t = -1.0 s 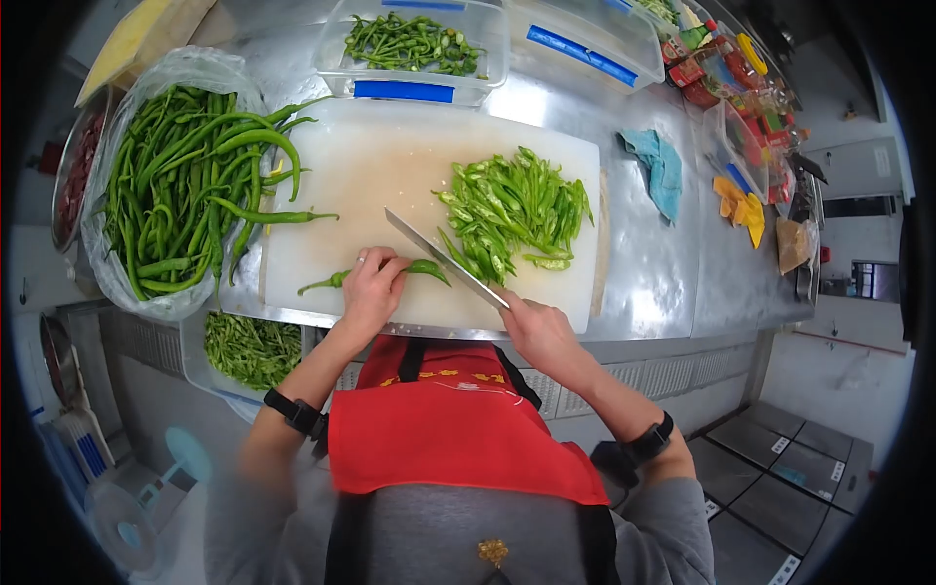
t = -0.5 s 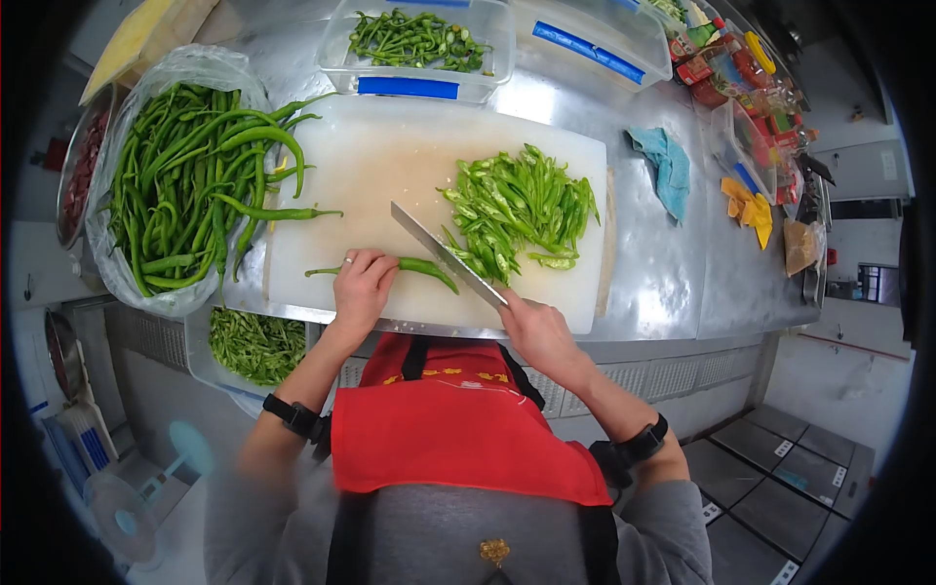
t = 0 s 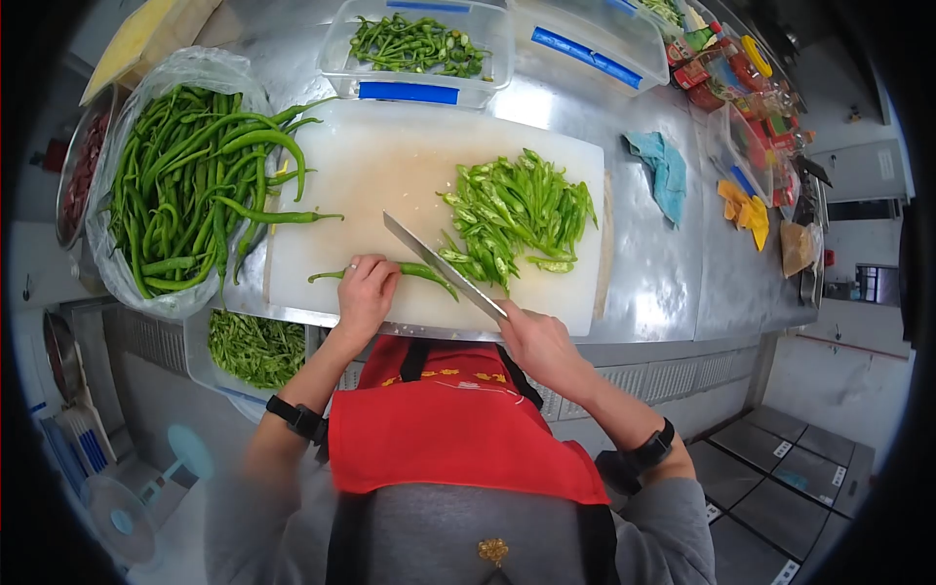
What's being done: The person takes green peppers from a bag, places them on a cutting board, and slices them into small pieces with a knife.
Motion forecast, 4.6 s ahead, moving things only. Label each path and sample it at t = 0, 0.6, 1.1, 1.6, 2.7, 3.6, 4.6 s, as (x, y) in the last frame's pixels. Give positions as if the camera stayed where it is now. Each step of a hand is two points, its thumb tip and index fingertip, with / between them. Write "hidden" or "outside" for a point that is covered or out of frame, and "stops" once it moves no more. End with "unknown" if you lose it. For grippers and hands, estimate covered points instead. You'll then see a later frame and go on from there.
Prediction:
steel kitchen knife: (446, 268) (468, 256) (451, 252) (449, 263) (431, 263) (446, 260) (434, 266)
long green pepper: (386, 268) (413, 253) (407, 253) (399, 255) (403, 268) (401, 261) (402, 258)
left hand: (394, 275)/(394, 270) (418, 261)/(422, 253) (418, 261)/(422, 255) (400, 263)/(401, 257) (396, 278)/(399, 272) (386, 267)/(389, 256) (392, 265)/(388, 262)
right hand: (502, 325)/(500, 307) (519, 317)/(518, 301) (502, 307)/(502, 291) (507, 315)/(503, 297) (490, 311)/(486, 295) (501, 310)/(497, 293) (489, 317)/(486, 299)

